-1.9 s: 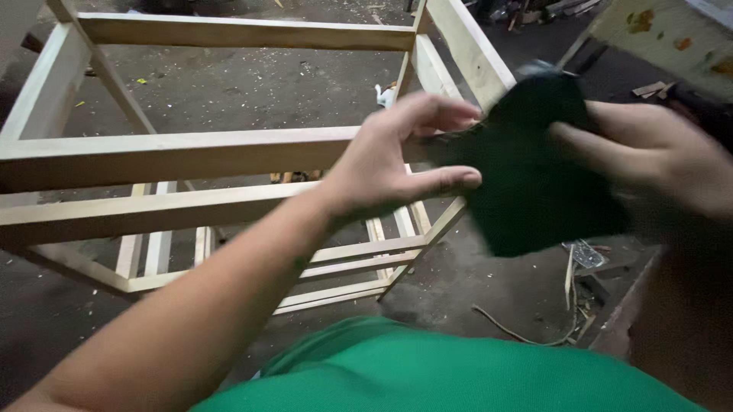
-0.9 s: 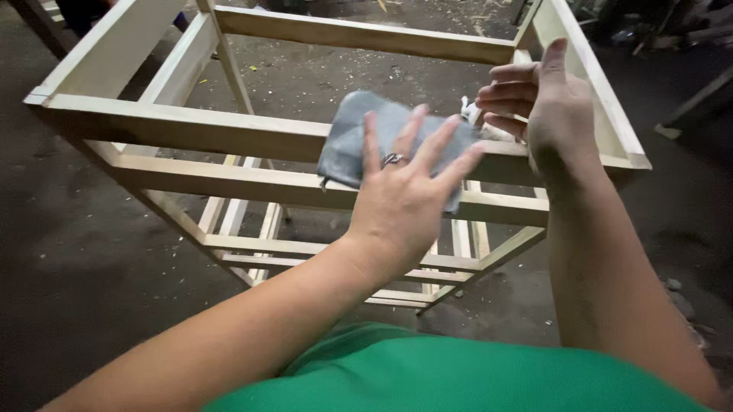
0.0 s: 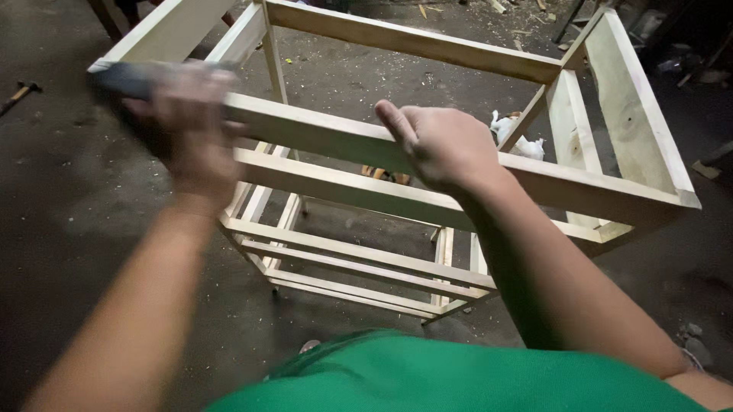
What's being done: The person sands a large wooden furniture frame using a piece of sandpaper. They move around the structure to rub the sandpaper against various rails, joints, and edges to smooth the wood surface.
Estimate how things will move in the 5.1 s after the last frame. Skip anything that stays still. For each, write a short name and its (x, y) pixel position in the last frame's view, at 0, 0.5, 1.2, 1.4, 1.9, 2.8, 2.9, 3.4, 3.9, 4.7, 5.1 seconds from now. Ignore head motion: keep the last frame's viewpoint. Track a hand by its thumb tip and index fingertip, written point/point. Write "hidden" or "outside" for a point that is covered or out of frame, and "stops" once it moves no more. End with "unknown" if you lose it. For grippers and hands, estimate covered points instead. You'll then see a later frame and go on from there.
gray sandpaper sheet: (155, 97) (141, 75) (78, 38) (111, 76) (79, 46) (76, 57) (104, 71) (80, 42) (89, 67) (106, 81) (89, 66)
left hand: (239, 113)/(225, 72) (184, 87)/(159, 44) (100, 58)/(84, 39) (141, 92)/(99, 77) (66, 56)/(88, 55) (86, 79)/(91, 73) (118, 94)/(107, 96) (97, 72)/(68, 49) (114, 86)/(95, 75) (144, 92)/(142, 98) (71, 101)/(49, 95)
right hand: (380, 107)/(398, 140) (376, 106)/(402, 142) (375, 110)/(398, 142) stops

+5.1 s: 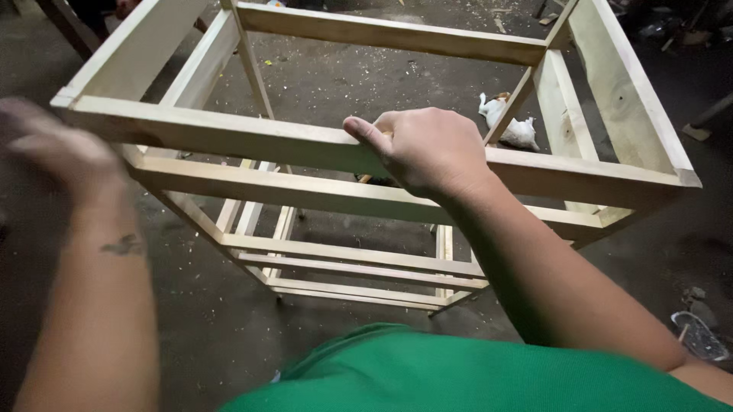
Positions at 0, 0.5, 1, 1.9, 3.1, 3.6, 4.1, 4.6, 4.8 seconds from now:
gray sandpaper sheet: (49, 102) (23, 84) (88, 102) (72, 92) (51, 114) (56, 135) (37, 136) (56, 134) (81, 112)
left hand: (35, 142)/(12, 137) (32, 78)/(24, 75) (104, 91)/(43, 77) (76, 96)/(24, 77) (60, 111)/(26, 91) (109, 84)/(63, 74) (113, 79)/(70, 69) (112, 75)/(81, 65) (12, 57)/(33, 66)
right hand: (350, 122)/(375, 146) (348, 125)/(378, 146) (349, 125)/(379, 154) (348, 126)/(378, 153) (347, 124)/(380, 161) (348, 125)/(376, 150) (348, 125)/(374, 154) (347, 126)/(375, 152) (352, 127)/(379, 159)

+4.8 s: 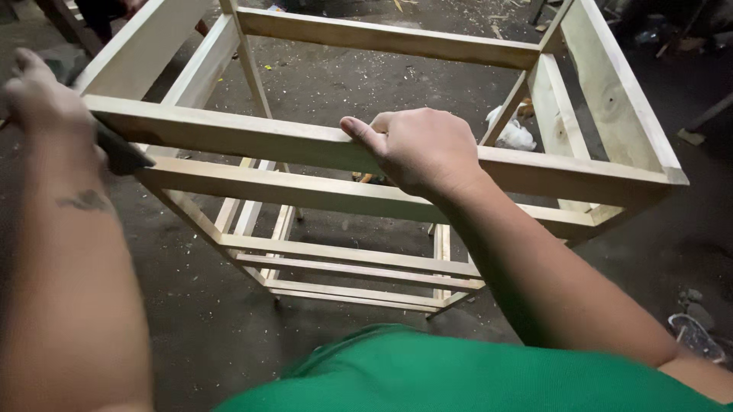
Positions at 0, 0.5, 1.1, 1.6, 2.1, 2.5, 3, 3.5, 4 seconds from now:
gray sandpaper sheet: (86, 109) (28, 81) (47, 87) (48, 80) (48, 74) (94, 109) (388, 120) (504, 84) (429, 157)
left hand: (21, 53)/(40, 63) (35, 96)/(53, 100) (42, 99)/(67, 100) (25, 63)/(57, 72) (27, 58)/(29, 65) (120, 72)/(56, 69) (370, 137)/(385, 102) (109, 64)/(48, 32) (176, 89)/(107, 74)
right hand: (351, 123)/(376, 156) (347, 121)/(373, 150) (349, 120)/(376, 152) (349, 121)/(376, 155) (350, 124)/(374, 151) (352, 123)/(378, 155) (440, 62)/(369, 126) (517, 96)/(513, 83) (437, 162)/(420, 129)

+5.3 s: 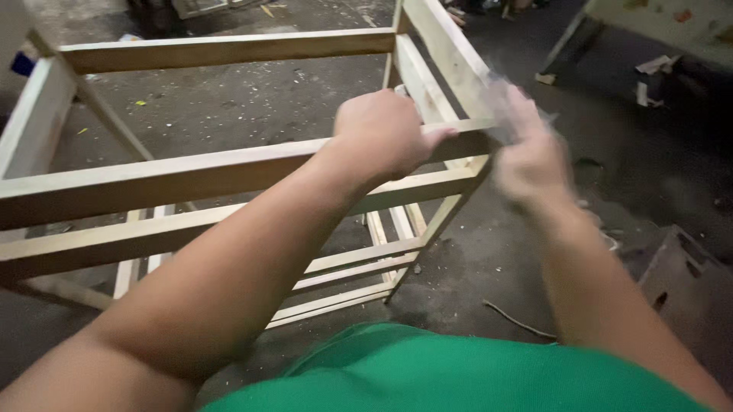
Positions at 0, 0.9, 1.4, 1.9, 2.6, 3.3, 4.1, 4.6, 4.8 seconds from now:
gray sandpaper sheet: (504, 112) (509, 113) (507, 98) (502, 95) (495, 120) (509, 82) (466, 52) (433, 19) outside
left hand: (450, 134)/(399, 144) (461, 152)/(425, 144) stops
right hand: (515, 151)/(511, 82) (512, 128)/(519, 101) (514, 114)/(523, 95) (509, 105)/(511, 87) (500, 145)/(520, 111) (517, 75)/(500, 82) (471, 88)/(468, 79) (443, 47)/(437, 57) outside/(416, 16)

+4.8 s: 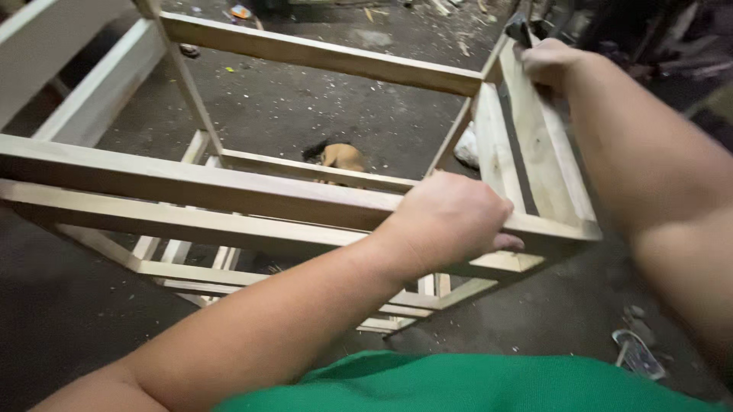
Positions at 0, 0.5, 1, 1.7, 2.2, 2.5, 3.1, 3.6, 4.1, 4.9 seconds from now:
gray sandpaper sheet: (521, 32) (560, 141) (521, 38) (592, 237) (603, 218) (624, 222) (608, 209) (621, 221) (670, 228) (606, 236)
right hand: (513, 49)/(519, 71) (563, 174)/(556, 170) (514, 59)/(527, 35) (593, 240)/(571, 246) (573, 229)/(601, 209) (593, 229)/(583, 222) (594, 225)/(643, 197) (620, 228)/(587, 220) (692, 206)/(688, 219) (593, 245)/(608, 228)

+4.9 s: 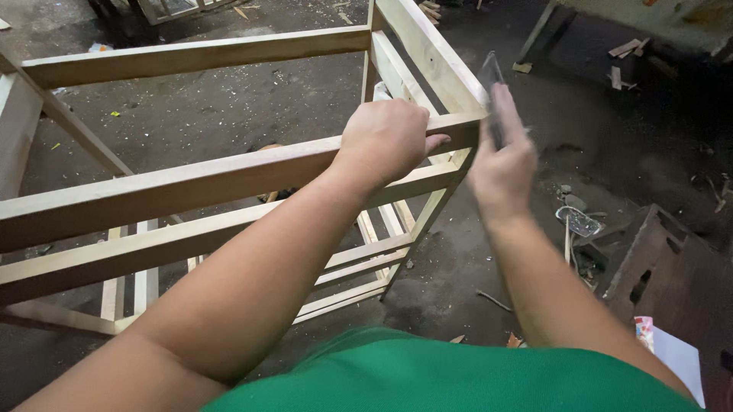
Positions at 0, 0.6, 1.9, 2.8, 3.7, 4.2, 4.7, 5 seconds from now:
gray sandpaper sheet: (495, 101) (486, 84) (466, 83) hidden (414, 55) (434, 27) outside outside
left hand: (445, 143)/(410, 139) (443, 147)/(408, 141) (430, 161)/(412, 136) (456, 120)/(406, 133) (409, 95)/(381, 123) (506, 71)/(454, 44) (495, 57)/(456, 51) (460, 36)/(445, 63)
right hand: (489, 110)/(495, 94) (495, 87)/(489, 82) (469, 84)/(473, 62) (440, 62)/(434, 68) (422, 84)/(411, 46) (444, 41)/(430, 4) outside outside

